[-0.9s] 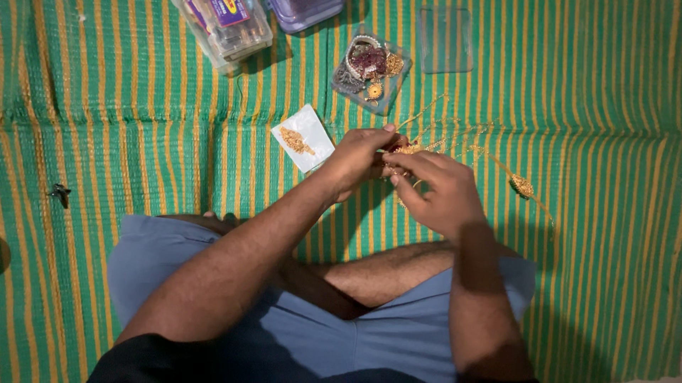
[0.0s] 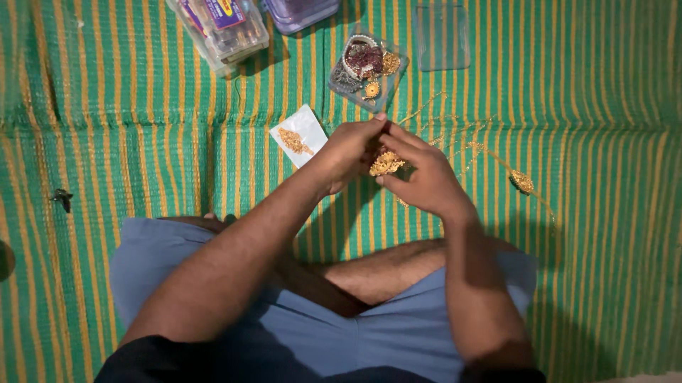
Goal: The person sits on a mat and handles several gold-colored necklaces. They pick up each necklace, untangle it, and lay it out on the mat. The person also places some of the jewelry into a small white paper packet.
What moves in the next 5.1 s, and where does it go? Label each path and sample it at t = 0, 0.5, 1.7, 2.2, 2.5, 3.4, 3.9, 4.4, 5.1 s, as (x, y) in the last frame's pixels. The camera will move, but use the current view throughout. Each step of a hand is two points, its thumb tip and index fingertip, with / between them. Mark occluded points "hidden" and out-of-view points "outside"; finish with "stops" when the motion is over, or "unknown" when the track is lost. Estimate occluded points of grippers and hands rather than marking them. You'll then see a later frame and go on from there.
small white jewelry packet: (299, 136) (299, 136) (299, 136) (305, 141) (301, 144) (342, 127) (353, 130) (354, 128) (358, 135)
ornate gold jewelry piece: (386, 163) (395, 147) (394, 152) (338, 173) (331, 168) (423, 153) (383, 161) (399, 151) (392, 161)
left hand: (384, 115)/(390, 139) (390, 126)/(389, 148) (368, 121)/(367, 108) (294, 119)/(294, 103) (297, 115)/(294, 108) (324, 92)/(321, 95) (331, 98)/(330, 100) (330, 96)/(334, 98) (337, 99)/(334, 104)
right hand: (380, 180)/(380, 133) (392, 151)/(383, 139) (404, 145)/(377, 143) (342, 178)/(341, 169) (336, 175)/(339, 161) (425, 169)/(407, 146) (382, 174)/(371, 155) (391, 162)/(393, 142) (404, 167)/(389, 156)

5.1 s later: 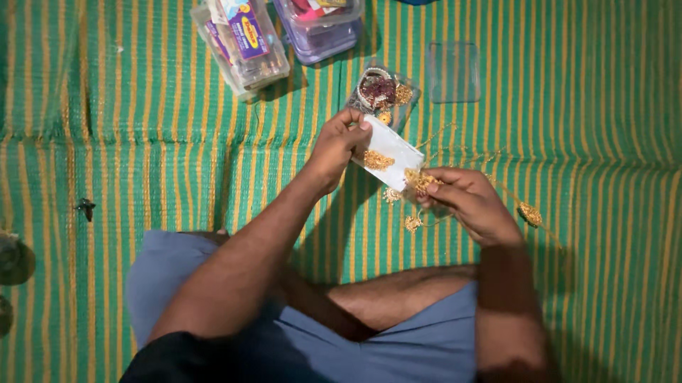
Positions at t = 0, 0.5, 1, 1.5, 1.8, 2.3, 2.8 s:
small white jewelry packet: (387, 155) (390, 156) (395, 162) (404, 173) (408, 176) (401, 169) (406, 160)
ornate gold jewelry piece: (420, 180) (419, 167) (412, 169) (417, 169) (415, 171) (401, 170) (401, 158)
left hand: (369, 122)/(366, 127) (373, 130)/(369, 130) (373, 135)/(379, 135) (389, 152)/(397, 151) (390, 153)/(400, 154) (389, 147)/(402, 148) (382, 137)/(408, 138)
right hand: (431, 186)/(416, 175) (424, 180)/(416, 162) (429, 179)/(422, 163) (434, 179)/(426, 162) (436, 173)/(427, 161) (428, 180)/(421, 158) (433, 177)/(441, 141)

